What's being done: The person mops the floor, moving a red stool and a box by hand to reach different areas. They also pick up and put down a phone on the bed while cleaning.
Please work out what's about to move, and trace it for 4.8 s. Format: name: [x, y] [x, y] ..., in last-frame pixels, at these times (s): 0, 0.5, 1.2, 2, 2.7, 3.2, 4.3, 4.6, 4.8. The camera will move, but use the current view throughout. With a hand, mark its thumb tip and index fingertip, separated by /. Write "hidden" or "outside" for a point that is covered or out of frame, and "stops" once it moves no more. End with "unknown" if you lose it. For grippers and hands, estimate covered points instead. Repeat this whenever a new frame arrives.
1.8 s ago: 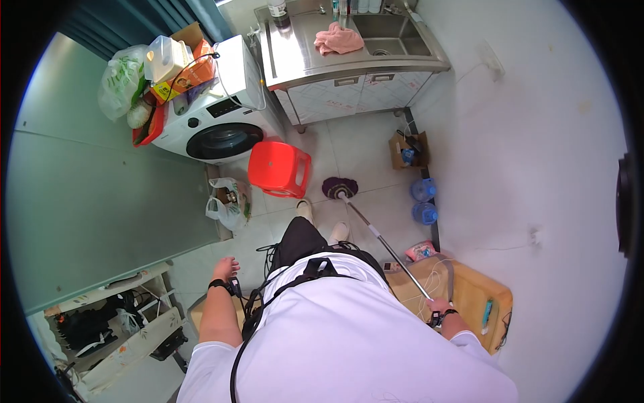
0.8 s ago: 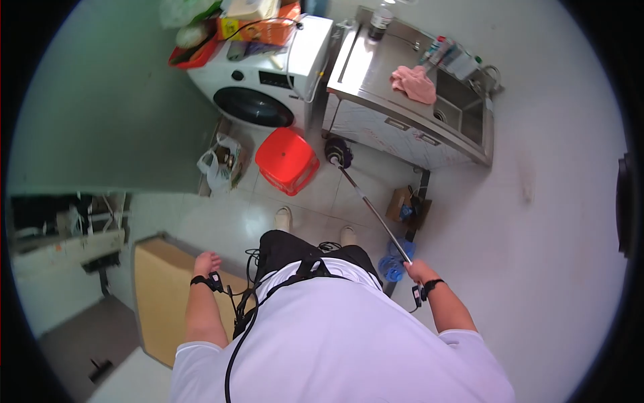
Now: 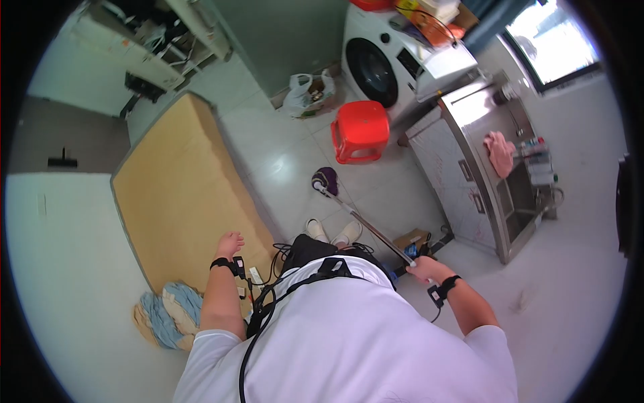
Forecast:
purple mop with metal handle: [359, 218] [286, 173] [241, 119] [337, 194] [354, 218] [322, 154] [373, 231] [377, 257] [383, 249]
left hand: [238, 233]/[240, 235] [231, 297]/[237, 298] [324, 325]/[329, 322] [356, 312]/[358, 309] [418, 300]/[417, 295] [430, 281]/[430, 276] [446, 282]/[446, 277] [453, 284]/[452, 279] [456, 278]/[456, 273]
right hand: [409, 270]/[420, 278] [329, 189]/[339, 197] [294, 114]/[293, 113] [403, 152]/[405, 146] [376, 149]/[377, 146] [352, 77]/[346, 84] [397, 169]/[388, 176] [389, 197]/[378, 207] [388, 183]/[378, 194]

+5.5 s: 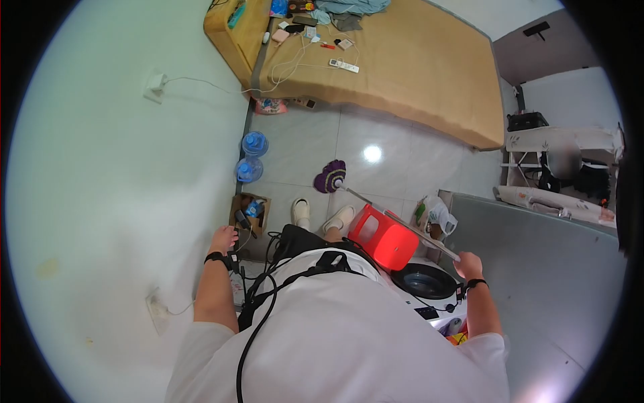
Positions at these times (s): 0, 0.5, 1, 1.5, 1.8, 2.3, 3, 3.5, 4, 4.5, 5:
purple mop with metal handle: [387, 215] [343, 188] [384, 209] [384, 196] [348, 166] [364, 186] [379, 186] [375, 159] [378, 236] [381, 196] [390, 168]
left hand: [231, 228]/[234, 229] [233, 238]/[237, 240] [232, 236]/[236, 238] [231, 236]/[235, 237] [228, 240]/[233, 243] [228, 242]/[234, 246] [230, 233]/[233, 234] [219, 247]/[224, 248] [227, 234]/[232, 235] [222, 225]/[225, 226] [215, 236]/[219, 236]
right hand: [457, 262]/[461, 261] [408, 222]/[415, 221] [448, 263]/[453, 266] [442, 250]/[448, 252] [400, 210]/[407, 212] [419, 251]/[423, 255] [405, 255]/[404, 262] [397, 219]/[398, 228] [399, 320]/[399, 322] [392, 274]/[389, 274] [402, 241]/[402, 243]

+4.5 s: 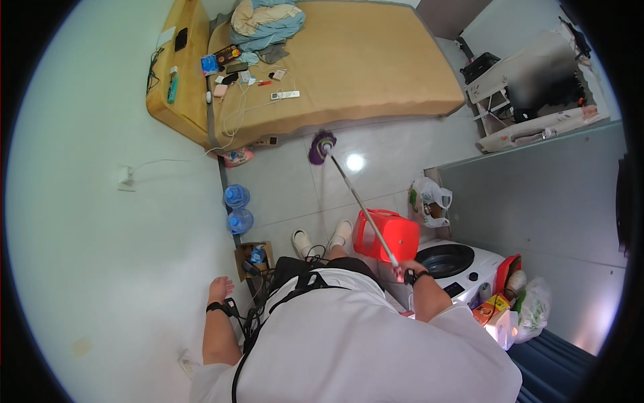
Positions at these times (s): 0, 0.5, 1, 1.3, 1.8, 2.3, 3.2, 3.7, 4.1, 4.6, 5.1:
purple mop with metal handle: [358, 200] [356, 172] [374, 235] [370, 213] [373, 141] [395, 170] [401, 183] [352, 222] [368, 204] [388, 136] [376, 212]
left hand: [224, 278]/[228, 278] [222, 289]/[226, 289] [229, 275]/[234, 275] [229, 268]/[234, 269] [226, 240]/[229, 242] [221, 201]/[225, 204] [231, 150]/[233, 155] [223, 142]/[225, 146] [213, 156]/[216, 160] [205, 180]/[207, 184] [213, 175]/[215, 179]
right hand: [397, 269]/[394, 269] [394, 234]/[396, 236] [406, 301]/[405, 305] [404, 293]/[404, 294] [397, 193]/[400, 200] [443, 233]/[448, 239] [428, 269]/[431, 283] [357, 316]/[357, 326] [368, 282]/[369, 293] [396, 182]/[396, 189] [375, 284]/[373, 291]

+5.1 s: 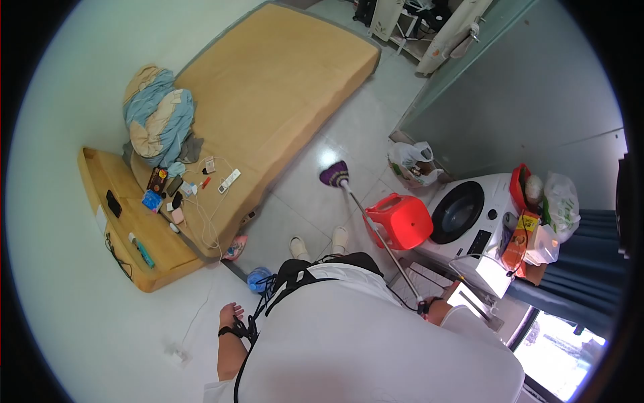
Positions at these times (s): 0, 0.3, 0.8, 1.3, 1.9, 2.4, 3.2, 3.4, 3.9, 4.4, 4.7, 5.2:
purple mop with metal handle: [374, 229] [374, 226] [357, 153] [352, 196] [360, 207] [341, 188] [311, 235] [333, 263] [343, 285] [336, 226] [340, 233] [340, 289]
left hand: [232, 305]/[235, 304] [227, 296]/[231, 294] [228, 317]/[232, 315] [239, 324]/[243, 322] [234, 310]/[238, 307] [235, 323]/[239, 320] [200, 263]/[204, 264] [202, 252]/[206, 254] [208, 248]/[211, 250] [198, 264]/[202, 267] [197, 273]/[201, 273] [205, 254]/[209, 257]
right hand: [411, 287]/[414, 293] [403, 301]/[406, 307] [383, 200]/[388, 203] [401, 255]/[404, 255] [412, 257]/[418, 259] [383, 230]/[393, 239] [364, 299]/[374, 302] [373, 334]/[383, 338] [362, 356]/[368, 362] [357, 286]/[360, 288] [363, 300]/[365, 304] [347, 364]/[350, 366]

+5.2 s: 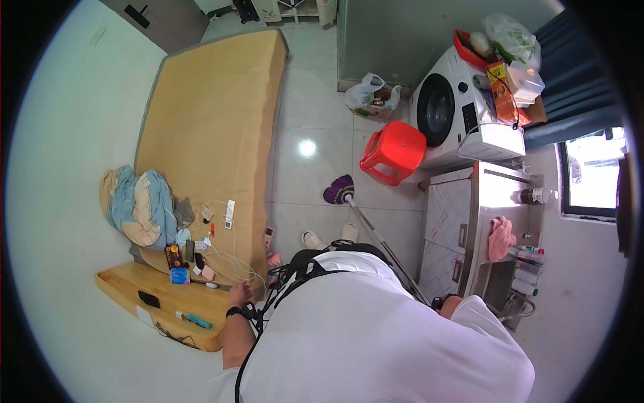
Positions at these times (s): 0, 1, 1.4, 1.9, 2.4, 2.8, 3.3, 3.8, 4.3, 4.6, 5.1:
purple mop with metal handle: [379, 239] [323, 153] [345, 207] [349, 184] [357, 154] [374, 207] [354, 145] [330, 126] [309, 116] [313, 82] [308, 42]
left hand: [243, 283]/[248, 284] [210, 247]/[215, 247] [203, 215]/[207, 218] [209, 212]/[211, 214] [209, 220]/[213, 222] [212, 211]/[216, 213] [209, 224]/[213, 226] [193, 178]/[198, 180] [186, 144]/[191, 147] [182, 148]/[187, 151] [177, 152]/[182, 157]
right hand: [430, 302]/[434, 303] [375, 200]/[383, 205] [378, 290]/[383, 302] [371, 259]/[372, 272] [389, 221]/[394, 234] [409, 283]/[417, 290] [387, 208]/[393, 216] [362, 190]/[371, 200] [324, 176]/[327, 192] [333, 128]/[330, 138] [324, 68]/[331, 77]

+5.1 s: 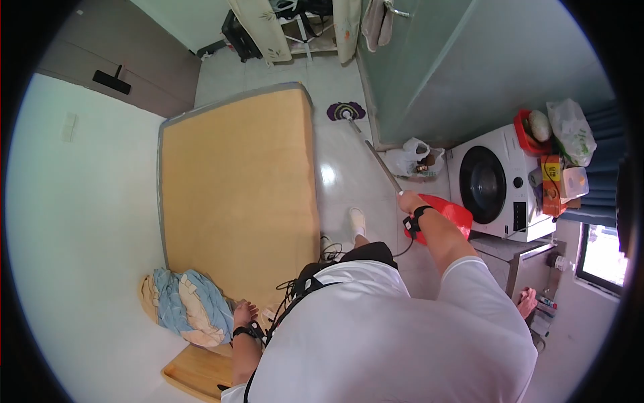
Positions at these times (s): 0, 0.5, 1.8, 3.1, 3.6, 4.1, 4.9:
purple mop with metal handle: [371, 149] [384, 224] [388, 231] [393, 196] [381, 129] [383, 172] [355, 74]
left hand: [246, 303]/[251, 302] [246, 296]/[251, 296] [246, 298]/[250, 297] [251, 289]/[256, 289] [238, 246]/[243, 248] [223, 181]/[228, 184] [220, 200]/[225, 203]
right hand: [399, 196]/[406, 206] [433, 284]/[441, 290] [449, 283]/[457, 285] [435, 267]/[440, 273] [427, 179]/[434, 187] [415, 245]/[421, 259] [385, 114]/[388, 127]

